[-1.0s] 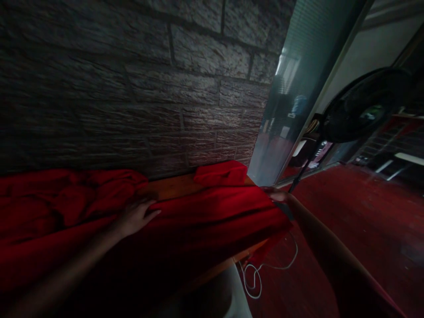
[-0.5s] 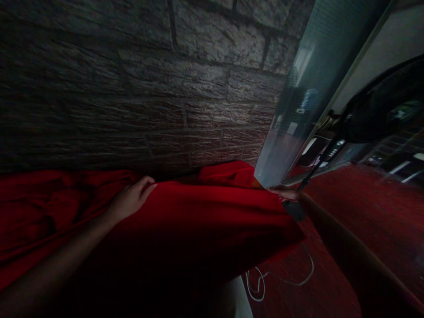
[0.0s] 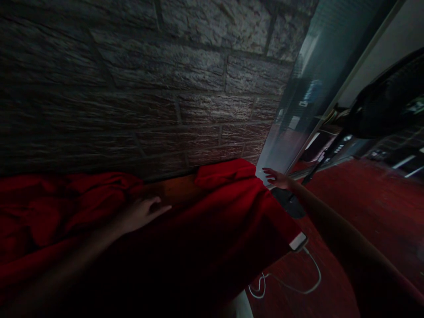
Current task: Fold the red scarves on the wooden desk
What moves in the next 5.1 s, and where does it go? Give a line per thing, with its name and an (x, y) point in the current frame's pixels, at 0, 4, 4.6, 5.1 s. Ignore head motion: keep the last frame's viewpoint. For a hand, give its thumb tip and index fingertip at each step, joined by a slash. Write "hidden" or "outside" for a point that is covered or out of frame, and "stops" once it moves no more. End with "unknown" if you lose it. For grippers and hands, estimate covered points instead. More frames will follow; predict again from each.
long flat red scarf: (179, 247) (150, 263) (148, 264) (152, 263)
crumpled bunch of red scarves: (60, 205) (49, 211) (30, 217) (34, 210)
left hand: (168, 207)/(161, 210) outside (95, 213)/(113, 200) (108, 210)/(113, 197)
right hand: (266, 180)/(261, 171) (165, 257)/(161, 240) (169, 259)/(164, 244) (165, 257)/(161, 243)

